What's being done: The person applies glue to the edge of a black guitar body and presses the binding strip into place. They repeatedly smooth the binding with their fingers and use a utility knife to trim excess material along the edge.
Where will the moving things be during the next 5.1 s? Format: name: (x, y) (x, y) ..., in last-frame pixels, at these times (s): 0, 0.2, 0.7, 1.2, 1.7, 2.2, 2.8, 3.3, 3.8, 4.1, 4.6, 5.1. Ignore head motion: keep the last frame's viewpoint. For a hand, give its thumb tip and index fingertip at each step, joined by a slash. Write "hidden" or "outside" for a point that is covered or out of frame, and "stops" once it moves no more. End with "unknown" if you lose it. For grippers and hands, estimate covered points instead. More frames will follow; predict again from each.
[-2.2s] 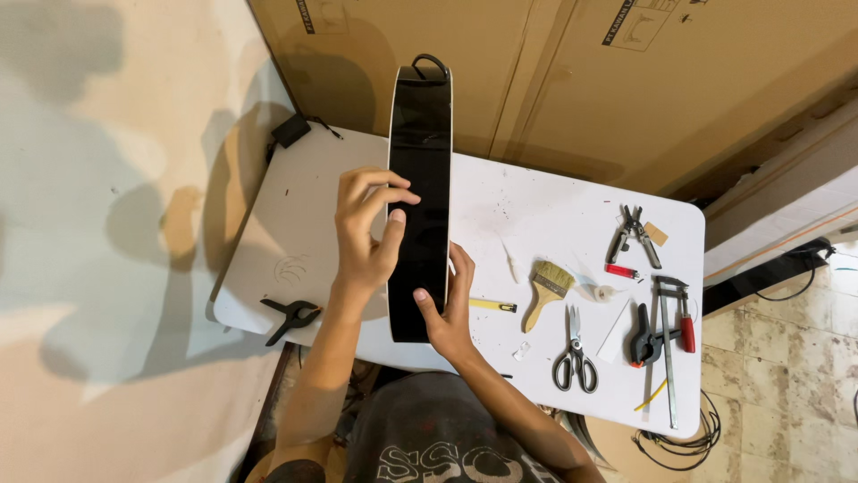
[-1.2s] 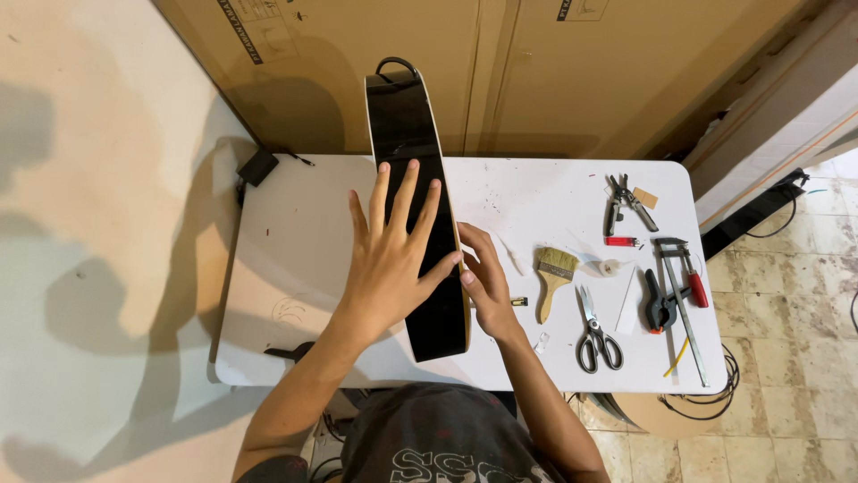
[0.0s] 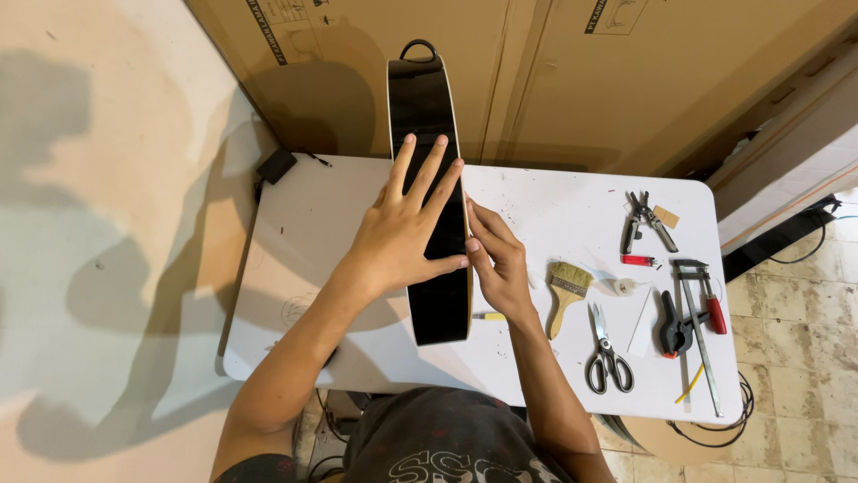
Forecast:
black glossy guitar body with white edges: (430, 201) (430, 200) (433, 195) (432, 196) (430, 195) (432, 195) (429, 192) (432, 189) (432, 191) (433, 190) (426, 181) (429, 180)
left hand: (462, 265)/(459, 164) (463, 266)/(461, 165) (474, 257)/(480, 171) (477, 259)/(472, 192) (482, 264)/(471, 193) (493, 263)/(472, 193) (478, 253)/(468, 187) (497, 256)/(471, 180) (491, 267)/(483, 162) (488, 265)/(483, 168) (473, 251)/(466, 184) (472, 245)/(465, 180)
right hand: (472, 237)/(465, 201) (472, 238)/(465, 202) (476, 249)/(473, 197) (475, 225)/(463, 203) (474, 221)/(463, 205) (471, 233)/(467, 204) (474, 231)/(467, 200) (486, 247)/(469, 204) (473, 247)/(466, 211) (472, 243)/(466, 214) (466, 242)/(459, 214) (467, 229)/(462, 202)

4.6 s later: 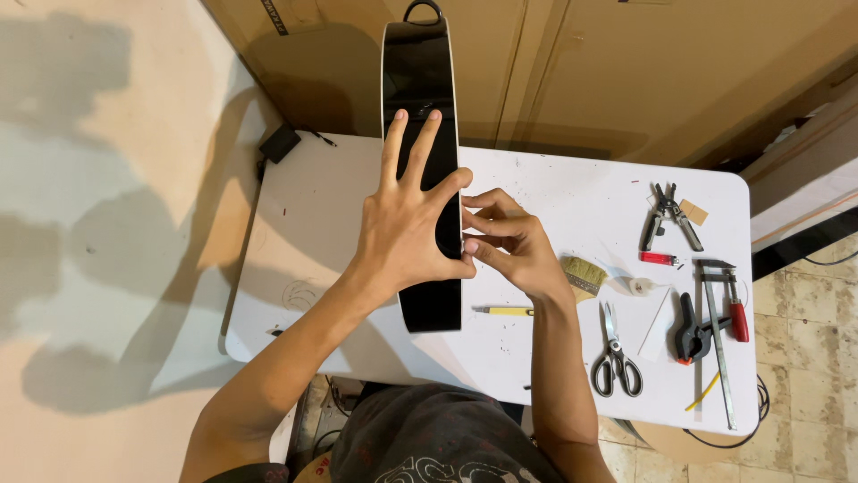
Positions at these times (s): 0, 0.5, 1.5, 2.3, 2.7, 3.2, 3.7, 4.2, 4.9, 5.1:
right hand: (465, 244)/(459, 212) (466, 230)/(463, 199) (458, 150)/(466, 159) (459, 157)/(469, 168) (480, 203)/(478, 187) (462, 217)/(462, 187) (460, 150)/(461, 137) (466, 148)/(465, 129) (458, 149)/(460, 132) (457, 150)/(461, 135)

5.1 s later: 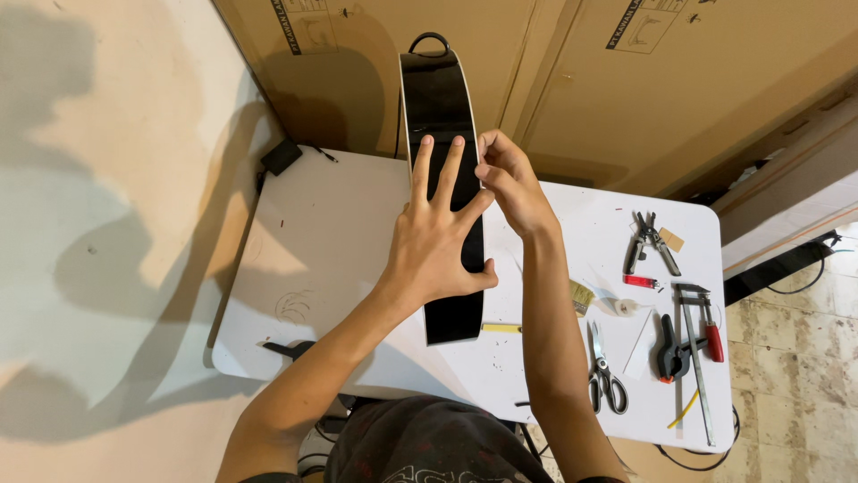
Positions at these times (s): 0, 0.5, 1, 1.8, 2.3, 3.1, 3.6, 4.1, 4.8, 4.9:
right hand: (475, 169)/(477, 156) (477, 174)/(476, 166) (480, 245)/(479, 226) (476, 248)/(471, 223) (489, 167)/(487, 174) (495, 184)/(485, 180) (473, 246)/(481, 229) (501, 340)/(498, 314) (527, 308)/(530, 295) (527, 311)/(532, 296)

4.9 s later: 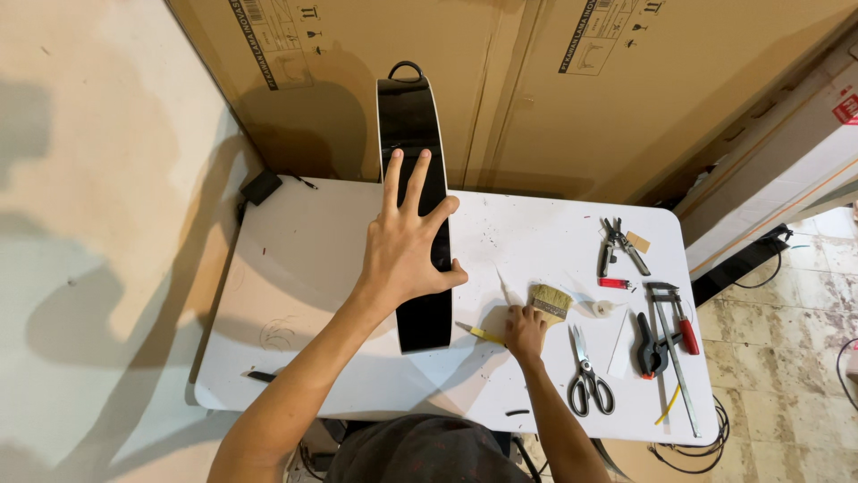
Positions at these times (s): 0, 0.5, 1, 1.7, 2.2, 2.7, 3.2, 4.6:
small white glue bottle with thin nozzle: (511, 297) (509, 291) (530, 207) (546, 146) (543, 146) (543, 146) (545, 145) (560, 235)
right hand: (508, 324)/(512, 309) (502, 304)/(509, 292) (517, 213)/(520, 203) (550, 152)/(543, 139) (544, 152)/(538, 139) (547, 151)/(541, 139) (547, 150)/(542, 140) (559, 240)/(558, 224)

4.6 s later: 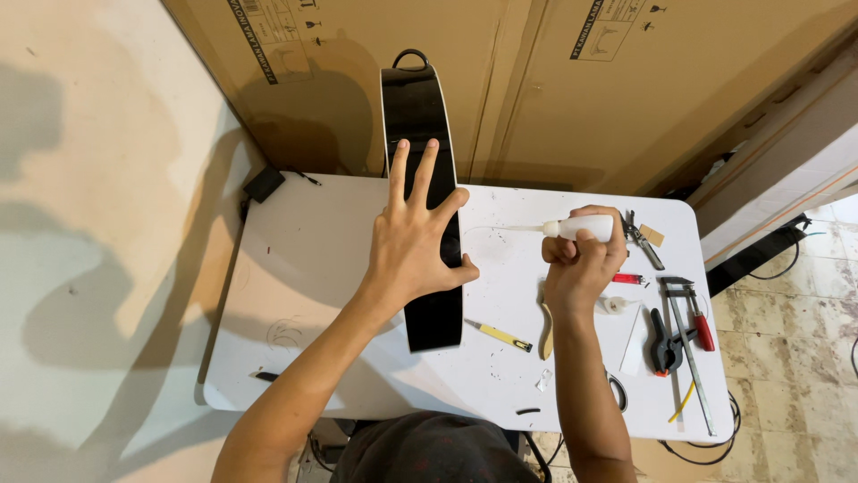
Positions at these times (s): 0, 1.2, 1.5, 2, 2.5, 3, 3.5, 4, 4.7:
small white glue bottle with thin nozzle: (582, 228) (570, 235) (574, 235) (574, 234) (501, 290) stops
right hand: (578, 231)/(576, 215) (566, 240)/(566, 224) (568, 240)/(568, 223) (572, 241)/(576, 228) (508, 300)/(505, 287) (505, 302)/(499, 289) (462, 316)/(462, 254) (434, 304)/(461, 252) (436, 302)/(461, 250)

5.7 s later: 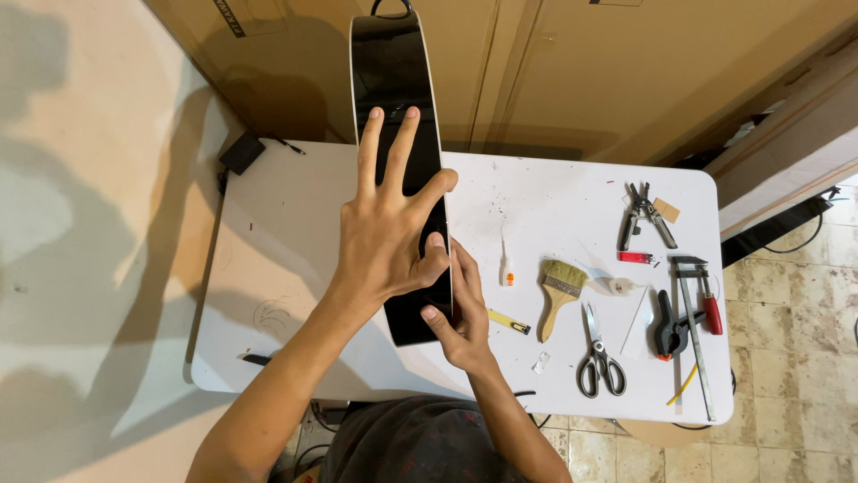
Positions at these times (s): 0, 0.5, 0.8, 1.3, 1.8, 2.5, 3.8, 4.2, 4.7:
black glossy guitar body with white edges: (404, 180) (403, 181) (402, 182) (403, 185) (404, 199) (419, 236) (416, 231) (420, 217) (420, 208)
left hand: (458, 244)/(446, 194) (452, 245)/(446, 194) (453, 244)/(444, 196) (451, 248)/(445, 198) (425, 252)/(425, 169) (404, 325)/(372, 244) (419, 303)/(460, 275) (425, 293)/(470, 257) (450, 302)/(462, 255)
right hand: (425, 305)/(454, 247) (425, 306)/(453, 248) (423, 307)/(453, 250) (462, 301)/(457, 249) (436, 317)/(444, 245) (471, 313)/(469, 246) (468, 291)/(457, 233) (483, 293)/(465, 239) (476, 263)/(457, 215)

